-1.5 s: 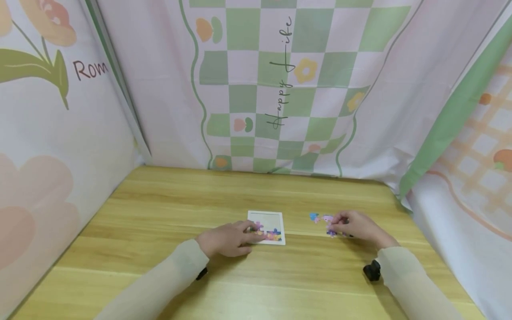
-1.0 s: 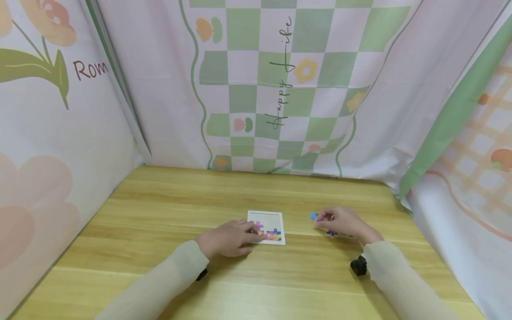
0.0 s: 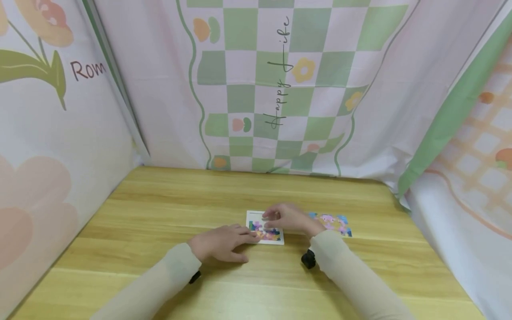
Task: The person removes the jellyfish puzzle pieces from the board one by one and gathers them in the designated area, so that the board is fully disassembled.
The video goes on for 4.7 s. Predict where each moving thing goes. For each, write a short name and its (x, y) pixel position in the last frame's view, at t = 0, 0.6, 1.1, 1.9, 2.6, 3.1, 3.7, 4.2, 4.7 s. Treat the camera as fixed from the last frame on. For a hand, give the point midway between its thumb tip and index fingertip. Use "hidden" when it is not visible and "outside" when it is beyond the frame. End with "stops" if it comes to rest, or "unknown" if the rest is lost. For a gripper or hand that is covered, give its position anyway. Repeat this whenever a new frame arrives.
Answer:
green and pink puzzle piece: (254, 226) (254, 226) (255, 224) (261, 222) (301, 220) (313, 224) (315, 226) stops
right hand: (274, 222) (268, 226) (268, 226) (274, 221) (313, 218) (326, 223) (327, 225) (322, 225) (303, 228)

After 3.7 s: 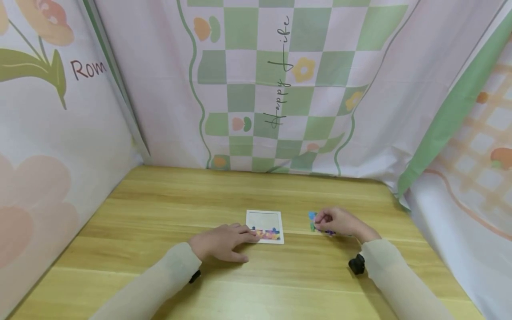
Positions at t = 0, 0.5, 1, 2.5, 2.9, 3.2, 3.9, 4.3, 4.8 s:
blue and orange corner puzzle piece: (274, 235) (274, 235) (274, 235) (274, 235) (275, 232) (276, 232) (309, 233) (338, 237) (352, 241)
right hand: (327, 225) (322, 224) (303, 227) (287, 233) (287, 233) (286, 232) (320, 229) (347, 233) (362, 238)

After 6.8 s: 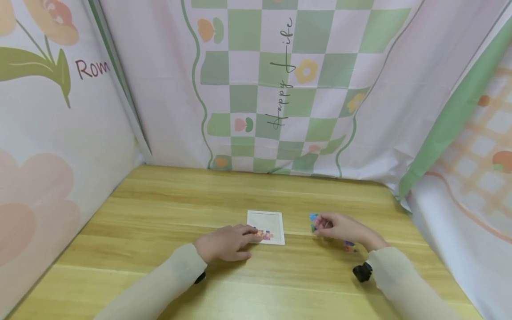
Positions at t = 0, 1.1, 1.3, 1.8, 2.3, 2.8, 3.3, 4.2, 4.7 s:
pink and orange edge puzzle piece: (266, 236) (266, 236) (266, 236) (265, 234) (267, 232) (284, 234) (319, 239) (331, 242) (332, 242)
right hand: (326, 230) (276, 236) (274, 235) (275, 236) (276, 233) (295, 234) (329, 236) (342, 241) (340, 238)

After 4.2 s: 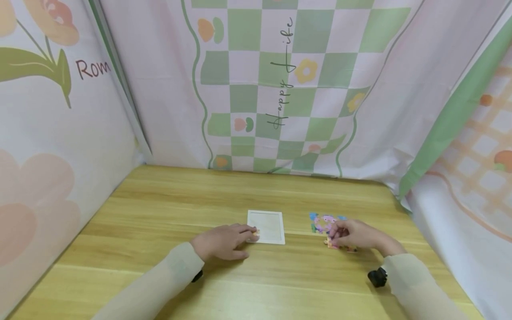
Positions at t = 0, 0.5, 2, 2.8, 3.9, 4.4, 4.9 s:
orange and purple corner puzzle piece: (256, 235) (256, 235) (256, 235) (254, 234) (288, 233) (310, 238) (318, 240)
right hand: (342, 240) (340, 238) (268, 231) (267, 231) (298, 229) (319, 233) (327, 235)

